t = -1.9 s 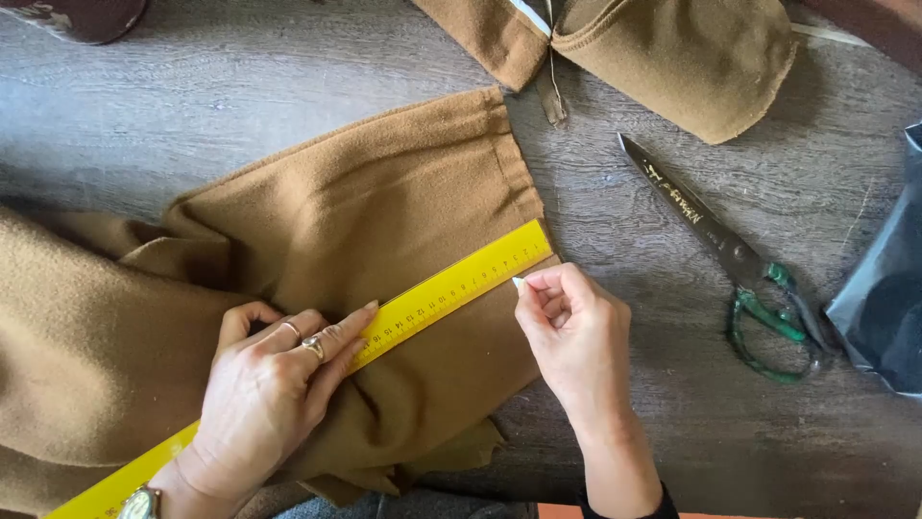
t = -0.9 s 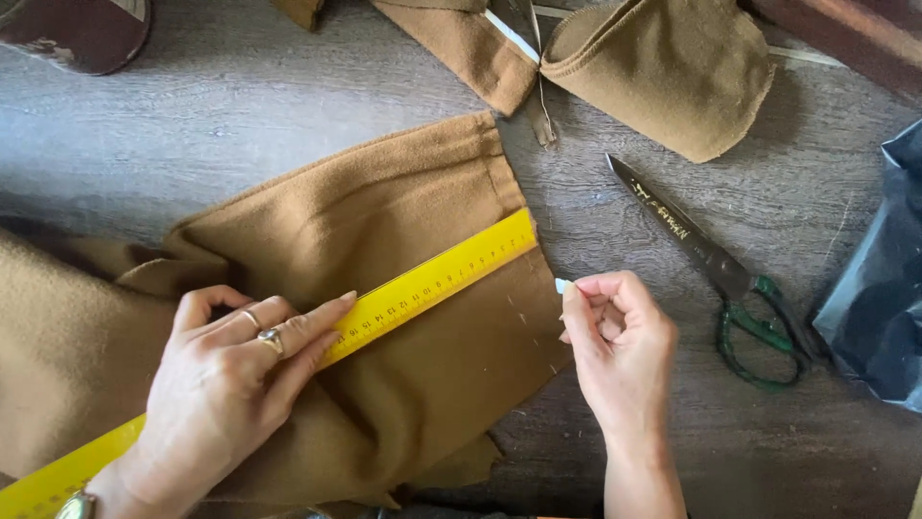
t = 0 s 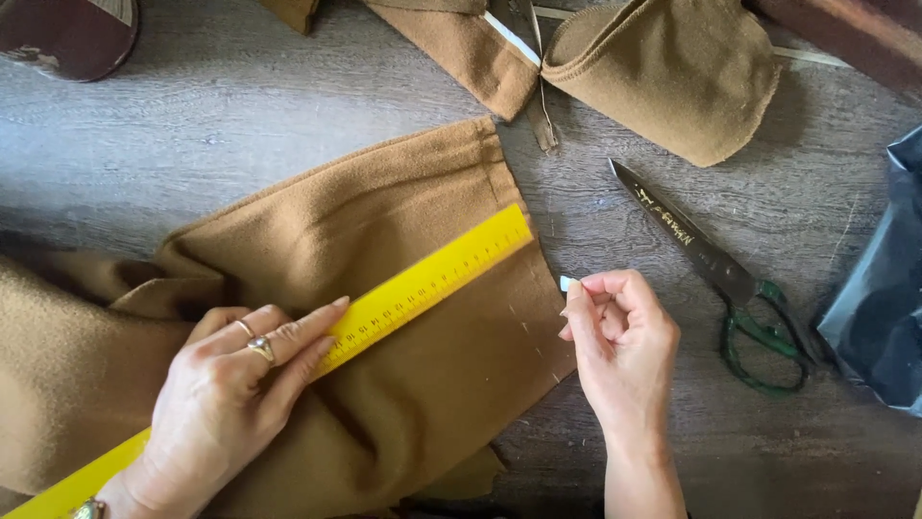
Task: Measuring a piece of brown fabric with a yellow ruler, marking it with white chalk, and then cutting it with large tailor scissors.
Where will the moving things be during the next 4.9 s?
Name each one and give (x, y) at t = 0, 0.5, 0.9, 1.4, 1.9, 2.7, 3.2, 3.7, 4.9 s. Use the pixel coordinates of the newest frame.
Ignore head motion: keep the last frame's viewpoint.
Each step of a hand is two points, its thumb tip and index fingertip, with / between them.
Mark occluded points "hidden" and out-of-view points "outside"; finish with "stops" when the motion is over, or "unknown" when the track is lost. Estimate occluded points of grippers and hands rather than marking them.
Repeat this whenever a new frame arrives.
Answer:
yellow ruler: (331, 334) (311, 314) (321, 328) (337, 346) (333, 343) (332, 347) (334, 344) (334, 344) (316, 323)
small piece of white chalk: (568, 284) (572, 280) (559, 267) (565, 272) (566, 275) (541, 278) (500, 284) (497, 283) (548, 264)
left hand: (324, 346)/(341, 297) (304, 323)/(314, 277) (318, 341)/(333, 291) (331, 351)/(352, 305) (324, 354)/(348, 308) (327, 356)/(348, 308) (332, 348)/(350, 303) (335, 346)/(352, 303) (317, 325)/(336, 282)
right hand: (573, 287)/(578, 300) (577, 285)/(580, 295) (565, 271)/(566, 281) (570, 277)/(575, 289) (572, 279)/(575, 290) (545, 288)/(547, 290) (502, 292)/(508, 304) (500, 294)/(506, 302) (552, 267)/(556, 277)

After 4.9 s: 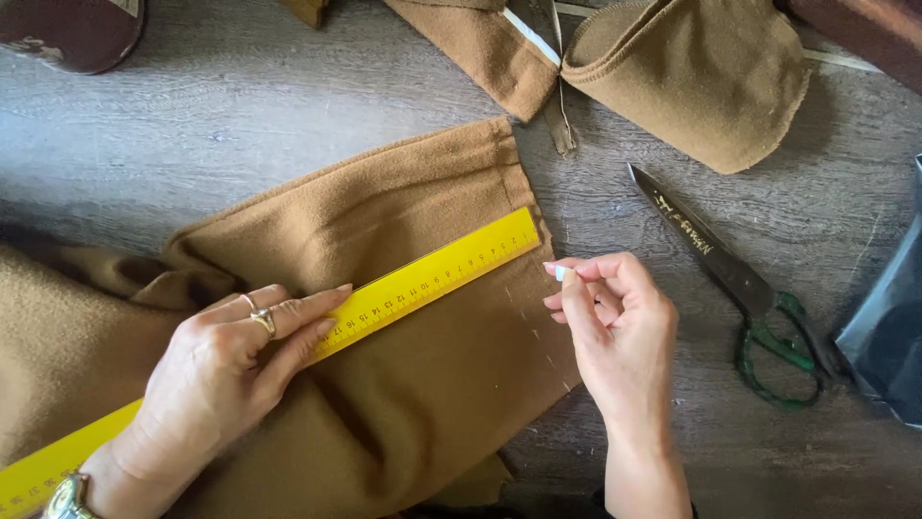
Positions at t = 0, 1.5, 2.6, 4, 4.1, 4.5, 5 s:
yellow ruler: (324, 329) (322, 324) (307, 299) (297, 300) (296, 300) (295, 296) (278, 262)
small piece of white chalk: (563, 272) (499, 271) (550, 250) (490, 250) (489, 249) (499, 266) (540, 234)
left hand: (325, 331)/(345, 287) (325, 324)/(346, 287) (304, 299)/(325, 258) (312, 291)/(329, 257) (311, 292)/(329, 259) (301, 293)/(321, 259) (285, 256)/(300, 222)
right hand: (567, 276)/(571, 286) (501, 279)/(509, 290) (554, 251)/(557, 261) (490, 256)/(500, 268) (491, 257)/(499, 267) (501, 277)/(509, 283) (545, 235)/(545, 243)

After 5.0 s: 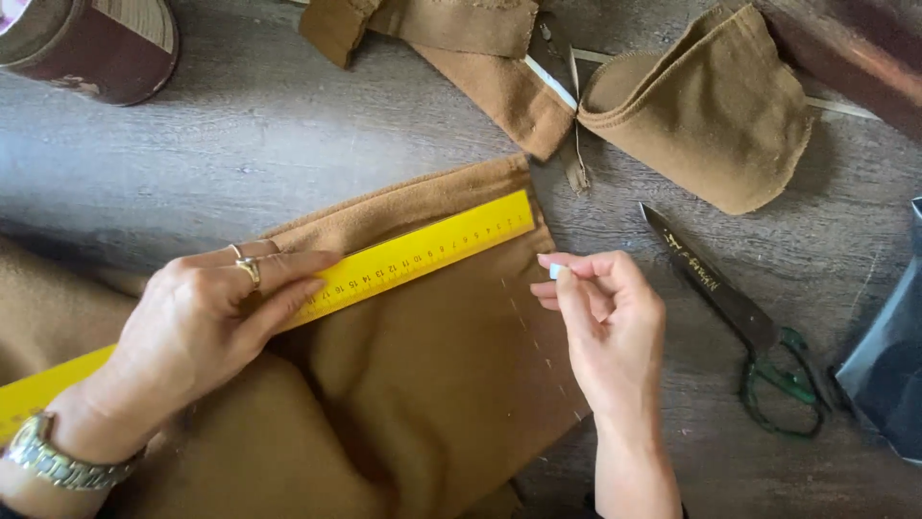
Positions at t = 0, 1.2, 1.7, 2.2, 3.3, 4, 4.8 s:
yellow ruler: (305, 296) (306, 296) (306, 296) (266, 240) (292, 260) (294, 258) (282, 248)
small piece of white chalk: (558, 271) (500, 256) (494, 254) (550, 256) (535, 247) (507, 225) (491, 235)
left hand: (312, 289)/(327, 256) (319, 286)/(339, 257) (320, 286)/(338, 257) (257, 241)/(279, 202) (300, 250)/(325, 223) (300, 250)/(325, 224) (289, 244)/(311, 217)
right hand: (562, 273)/(562, 280) (503, 262)/(511, 275) (496, 259)/(504, 272) (554, 259)/(560, 269) (540, 249)/(541, 254) (510, 231)/(514, 241) (498, 245)/(504, 250)

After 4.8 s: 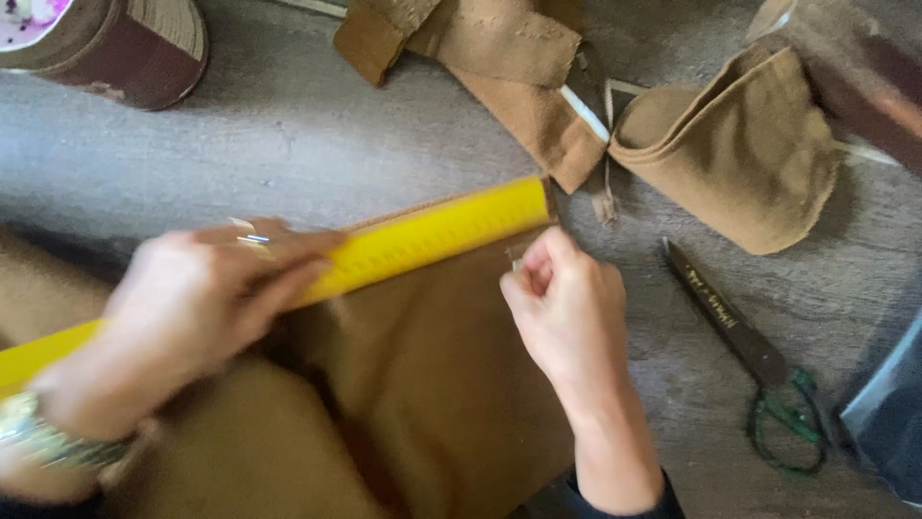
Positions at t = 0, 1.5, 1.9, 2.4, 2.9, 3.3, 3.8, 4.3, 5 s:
yellow ruler: (310, 274) (308, 238) (308, 241) (310, 247) (298, 219) (305, 231) (304, 232) (307, 238) (294, 216)
small piece of white chalk: (516, 265) (562, 236) (508, 222) (505, 223) (550, 226) (549, 226) (549, 227) (501, 203) (499, 197)
left hand: (317, 271)/(340, 243) (316, 228)/(344, 203) (319, 228)/(344, 203) (321, 228)/(346, 202) (293, 204)/(323, 174) (310, 214)/(339, 188) (311, 213)/(338, 191) (313, 216)/(339, 189) (292, 193)/(316, 168)
right hand: (522, 276)/(529, 282) (564, 235)/(566, 244) (508, 224)/(515, 239) (507, 229)/(517, 233) (556, 227)/(562, 236) (553, 231)/(557, 237) (555, 230)/(557, 238) (502, 204)/(509, 220) (503, 197)/(508, 211)

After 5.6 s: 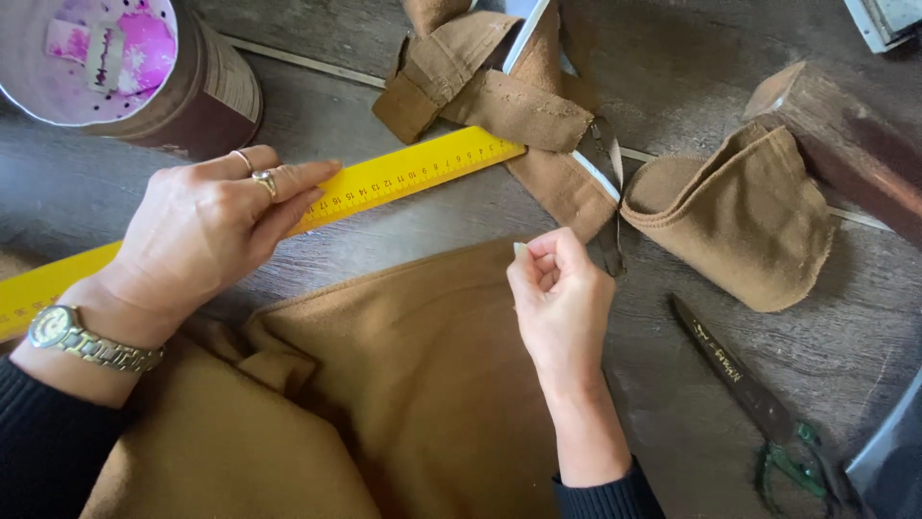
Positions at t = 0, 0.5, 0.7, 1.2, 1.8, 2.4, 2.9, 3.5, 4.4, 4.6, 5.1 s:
yellow ruler: (295, 206) (272, 175) (274, 154) (319, 134) stops
small piece of white chalk: (519, 248) (645, 360) (670, 411) (682, 419) stops
large piece of brown fabric: (349, 401) (349, 401) (349, 401) (349, 401) (349, 401) (399, 398) (415, 391) (429, 401) (431, 399) (430, 399) (418, 392)
left hand: (313, 193)/(332, 161) (262, 173)/(307, 148) (275, 153)/(315, 131) outside outside/(588, 488) outside/(593, 489) outside/(588, 486) outside/(589, 503) (614, 495)/(635, 475) (618, 506)/(623, 489) (597, 493)/(605, 478)
right hand: (521, 251)/(526, 267) (650, 365)/(652, 377) (676, 415)/(675, 431) (725, 479)/(712, 481) outside (651, 493)/(656, 492) (641, 491)/(644, 500) (665, 503)/(654, 486) (619, 505)/(617, 494) (617, 510)/(615, 501) (695, 469)/(693, 459)

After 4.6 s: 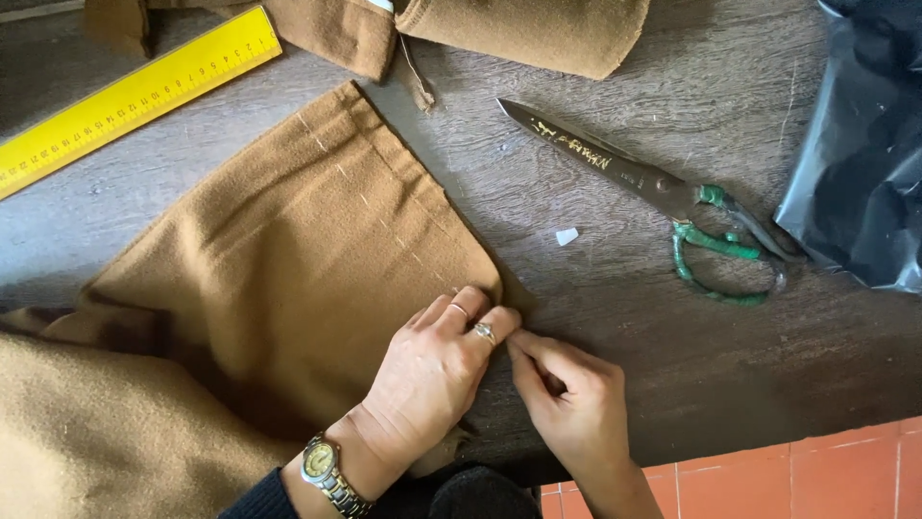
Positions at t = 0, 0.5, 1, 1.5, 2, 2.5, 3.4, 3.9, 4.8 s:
small piece of white chalk: (566, 235) (566, 235) (566, 235) (566, 235) (566, 235) (566, 235) (529, 308) (525, 308) (586, 286)
left hand: (501, 341)/(511, 325) (495, 340)/(498, 323) (486, 338)/(521, 282) (492, 344)/(496, 316) (515, 324)/(497, 318) (511, 318)/(500, 319) (484, 372)/(516, 318) (487, 370)/(518, 318) (489, 331)/(511, 320)
right hand: (516, 349)/(510, 341) (582, 278)/(579, 268) (537, 326)/(531, 325) (548, 317)/(520, 295) (533, 299)/(529, 297) (569, 263)/(559, 266) (541, 314)/(545, 316) (532, 314)/(536, 317) (592, 296)/(591, 290)

